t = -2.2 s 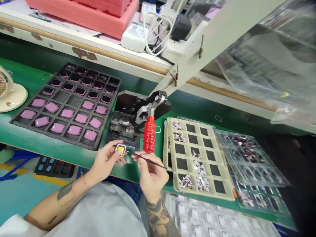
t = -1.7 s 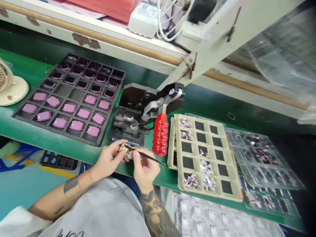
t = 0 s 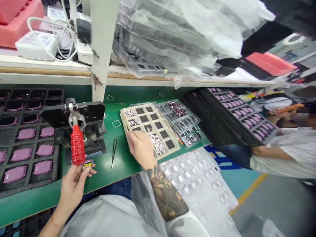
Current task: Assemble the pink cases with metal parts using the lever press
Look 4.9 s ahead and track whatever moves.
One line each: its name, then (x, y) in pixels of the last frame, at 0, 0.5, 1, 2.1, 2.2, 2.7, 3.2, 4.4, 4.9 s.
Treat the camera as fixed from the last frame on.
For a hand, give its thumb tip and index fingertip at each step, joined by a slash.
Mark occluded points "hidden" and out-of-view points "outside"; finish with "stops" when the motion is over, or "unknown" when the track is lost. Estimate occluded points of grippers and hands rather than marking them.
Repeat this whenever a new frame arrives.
pink watch case: (88, 165) (88, 167) (94, 166) (86, 168) (86, 168) (86, 166) hidden (93, 164) (82, 168)
pink back cover: hidden hidden hidden hidden hidden hidden (188, 172) (92, 163) (82, 167)
left hand: (88, 167)/(86, 156) (88, 167)/(88, 163) (95, 168)/(98, 166) (87, 168)/(90, 164) (88, 169)/(90, 164) (90, 169)/(87, 157) unknown
right hand: (129, 137)/(124, 135) (138, 122)/(136, 122) (123, 145)/(122, 142) (102, 168)/(99, 155) (110, 170)/(105, 160) (177, 177)/(174, 169) (191, 172)/(188, 166) (97, 163)/(95, 161) (86, 166)/(83, 167)

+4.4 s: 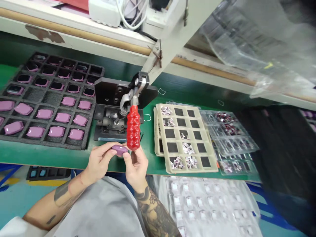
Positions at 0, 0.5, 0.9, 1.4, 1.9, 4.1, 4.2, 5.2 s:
black tweezers: (141, 138) (141, 138) (141, 138) (141, 138) (141, 138) (140, 155) (148, 154) (137, 158)
red-handled press lever: (133, 128) (133, 128) (142, 128) (131, 127) stops
pink watch case: (119, 151) (109, 150) (108, 160) (102, 157) (106, 134) hidden hidden hidden
pink watch case: hidden hidden hidden (111, 128) (120, 133) (51, 99) stops
pink watch case: (15, 90) (15, 90) (15, 90) (15, 90) (15, 90) hidden (85, 143) (116, 151)
pink back cover: (119, 149) (109, 149) (109, 159) (102, 157) (106, 133) hidden hidden hidden
left hand: (116, 149)/(122, 147) (107, 150)/(112, 147) (112, 166)/(109, 153) (102, 160)/(105, 150) (106, 138)/(109, 129) unknown
right hand: (125, 151)/(122, 148) (113, 149)/(111, 149) (132, 134)/(127, 112) (122, 140)/(117, 130) (123, 138)/(118, 128) (141, 154)/(137, 147) (142, 152)/(140, 147) (137, 157)/(135, 155)

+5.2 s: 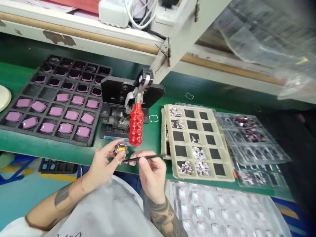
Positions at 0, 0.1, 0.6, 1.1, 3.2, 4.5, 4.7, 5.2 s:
black tweezers: (142, 158) (158, 166) (186, 156) (143, 142) stops
pink watch case: (121, 149) (121, 149) (119, 141) (125, 151) (153, 182) (181, 215) (167, 199) (115, 158)
pink back cover: hidden hidden hidden hidden hidden outside (181, 204) (122, 148)
left hand: (125, 152)/(125, 141) (124, 150)/(124, 140) (122, 143)/(121, 135) (121, 151)/(118, 144) (140, 171)/(136, 166) (166, 202)/(164, 196) (156, 190)/(154, 186) (120, 157)/(122, 150)
right hand: (142, 157)/(140, 155) (148, 162)/(148, 157) (169, 150)/(168, 148) (181, 153)/(176, 142) (144, 171)/(144, 167) outside (186, 206)/(189, 197) (124, 154)/(124, 146)

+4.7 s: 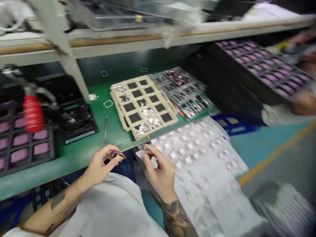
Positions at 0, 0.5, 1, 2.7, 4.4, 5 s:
black tweezers: (105, 130) (105, 130) (105, 130) (105, 130) (105, 130) (100, 137)
pink watch case: hidden hidden hidden (83, 130) outside outside
pink watch case: (118, 156) (77, 149) (80, 142) (60, 141) hidden hidden
pink back cover: hidden hidden hidden (83, 130) outside outside
pink back cover: (141, 155) (77, 139) (79, 141) (60, 140) hidden hidden
left hand: (120, 156)/(121, 155) (77, 148)/(82, 142) (74, 143)/(82, 136) (64, 146)/(59, 133) outside outside
right hand: (145, 154)/(144, 146) (80, 143)/(78, 137) (85, 140)/(84, 136) (78, 131)/(72, 126) (82, 114)/(81, 102) (101, 136)/(93, 128)

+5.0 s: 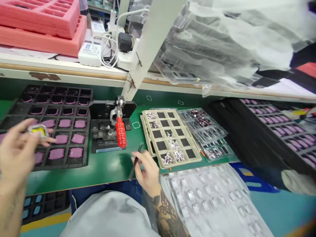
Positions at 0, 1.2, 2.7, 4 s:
black tweezers: (136, 161) (125, 161) (134, 152) (132, 146)
pink watch case: (38, 131) (100, 156) (118, 156) (131, 169)
left hand: (42, 132)/(33, 120) (108, 159)/(106, 146) (113, 160)/(110, 149) (128, 172)/(132, 172)
right hand: (136, 160)/(133, 151) (120, 162)/(115, 162) (135, 150)/(132, 145) (127, 159)/(124, 158)

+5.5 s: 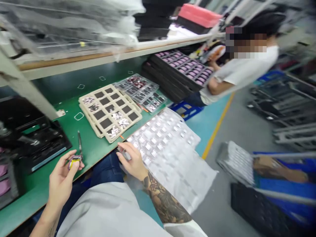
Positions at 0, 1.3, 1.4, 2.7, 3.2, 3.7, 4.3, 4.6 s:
pink watch case: (75, 161) (61, 160) (56, 160) (41, 169) (47, 182) (25, 180) (45, 150) hidden
pink back cover: (121, 149) (60, 159) (55, 160) (40, 168) (47, 181) (25, 179) (45, 150) hidden
left hand: (79, 161)/(77, 154) (55, 162)/(60, 151) (53, 161)/(57, 153) (35, 168)/(49, 162) (53, 186)/(49, 176) (30, 183)/(24, 171) (41, 158)/(48, 148) (48, 152)/(52, 146)
right hand: (119, 152)/(118, 143) (66, 163)/(56, 160) (63, 162)/(54, 157) (43, 163)/(43, 163) unknown

